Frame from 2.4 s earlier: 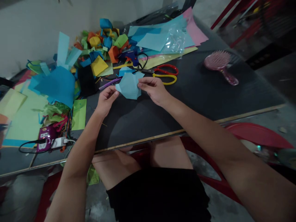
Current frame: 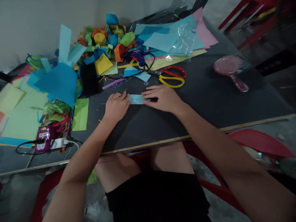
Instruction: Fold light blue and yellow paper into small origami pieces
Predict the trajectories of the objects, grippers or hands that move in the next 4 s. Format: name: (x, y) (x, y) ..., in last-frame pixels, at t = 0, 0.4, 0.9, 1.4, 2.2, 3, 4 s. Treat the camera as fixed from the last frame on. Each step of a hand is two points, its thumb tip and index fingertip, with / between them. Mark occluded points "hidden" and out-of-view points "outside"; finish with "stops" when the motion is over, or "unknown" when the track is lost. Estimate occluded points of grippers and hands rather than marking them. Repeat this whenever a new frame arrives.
light blue origami paper: (136, 99) (135, 101) (134, 86) (128, 103) (131, 101) (128, 103) (133, 105)
left hand: (130, 102)/(131, 97) (131, 104)/(129, 101) (128, 94)/(121, 102) (126, 92)/(124, 95) (125, 90)/(124, 90) (121, 89)/(120, 90) (129, 97)/(125, 92)
right hand: (143, 102)/(140, 101) (139, 105)/(139, 84) (124, 87)/(122, 89) (124, 97)/(127, 100) (129, 89)/(126, 89) (126, 91)/(127, 94) (129, 91)/(128, 90)

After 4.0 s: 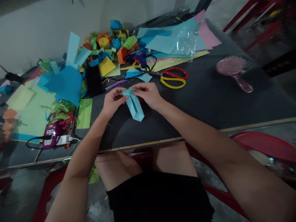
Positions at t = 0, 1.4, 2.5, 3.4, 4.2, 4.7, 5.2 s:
light blue origami paper: (134, 105) (128, 109) (129, 106) (128, 109) (128, 111) (127, 110) (126, 102)
left hand: (130, 97)/(126, 92) (127, 95)/(127, 94) (129, 96)/(128, 103) (135, 100)/(134, 107) (135, 101)/(135, 107) (135, 103)/(135, 107) (132, 96)/(131, 99)
right hand: (130, 91)/(129, 90) (128, 95)/(128, 95) (131, 85)/(133, 96) (128, 91)/(130, 97) (129, 98)/(139, 107) (128, 98)/(138, 107) (131, 85)/(131, 91)

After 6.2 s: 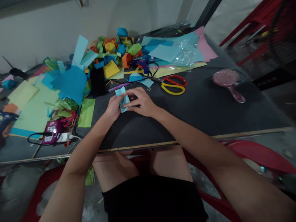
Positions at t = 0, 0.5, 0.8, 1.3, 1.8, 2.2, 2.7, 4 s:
light blue origami paper: (123, 99) (125, 95) (129, 88) (127, 84) (127, 87) (127, 87) (131, 90) (128, 91)
left hand: (125, 94)/(126, 95) (127, 92)/(127, 94) (136, 107)/(134, 94) (131, 94)/(131, 96) (131, 95)/(130, 102) (129, 95)/(128, 101) (131, 97)/(130, 100) (130, 96)/(128, 99)
right hand: (125, 111)/(122, 108) (126, 103)/(125, 103) (128, 99)/(128, 99) (130, 95)/(132, 91) (127, 96)/(132, 101) (128, 95)/(134, 100) (128, 98)/(136, 102) (130, 102)/(133, 108)

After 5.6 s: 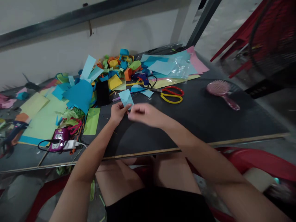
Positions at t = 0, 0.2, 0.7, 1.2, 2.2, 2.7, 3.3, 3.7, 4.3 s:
light blue origami paper: (126, 99) (126, 97) (128, 98) (128, 100) (126, 105) (129, 107) (128, 109) stops
left hand: (133, 103)/(129, 107) (131, 101)/(130, 106) (132, 103)/(127, 111) (131, 103)/(130, 107) (128, 100)/(125, 107) (127, 100)/(122, 110) (125, 100)/(125, 106) (126, 100)/(124, 101) (125, 98)/(127, 100)
right hand: (128, 112)/(131, 116) (126, 106)/(136, 111) (130, 107)/(134, 115) (129, 108)/(134, 116) (129, 113)/(134, 118) (128, 114)/(132, 117) (127, 115)/(133, 120) (127, 116)/(133, 122) (126, 113)/(134, 119)

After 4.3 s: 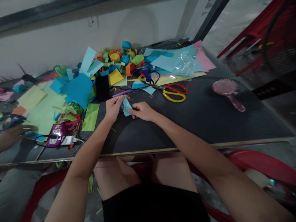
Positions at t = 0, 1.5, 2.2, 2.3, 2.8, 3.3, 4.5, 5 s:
light blue origami paper: (127, 107) (132, 106) (134, 111) (134, 112) (138, 112) (137, 112) (134, 101) (135, 103)
left hand: (124, 95)/(127, 97) (130, 112)/(131, 109) (131, 119)/(132, 108) (131, 119)/(133, 108) (134, 121)/(136, 111) (133, 120)/(132, 111) (133, 109)/(131, 110) (133, 112)/(131, 113)
right hand: (126, 111)/(133, 117) (140, 109)/(130, 115) (136, 109)/(132, 111) (135, 108)/(133, 110) (141, 111)/(141, 113) (141, 115)/(141, 115) (139, 107)/(138, 110) (141, 109)/(139, 111)

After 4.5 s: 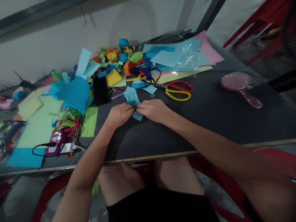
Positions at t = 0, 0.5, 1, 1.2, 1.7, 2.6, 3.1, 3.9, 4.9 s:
light blue origami paper: (134, 102) (135, 105) (138, 108) (138, 109) (138, 110) (137, 105) (136, 98) (136, 101) (136, 101)
left hand: (133, 111)/(131, 112) (134, 114)/(132, 116) (132, 118)/(134, 117) (130, 118)/(133, 117) (133, 121)/(134, 116) (137, 120)/(132, 113) (135, 110)/(135, 108) (137, 112)/(136, 106) (135, 111)/(134, 105)
right hand: (140, 109)/(139, 112) (141, 111)/(140, 112) (148, 113)/(144, 114) (149, 113)/(144, 115) (148, 115)/(142, 113) (138, 115)/(139, 110) (141, 113)/(136, 103) (140, 110)/(140, 97) (138, 111)/(137, 108)

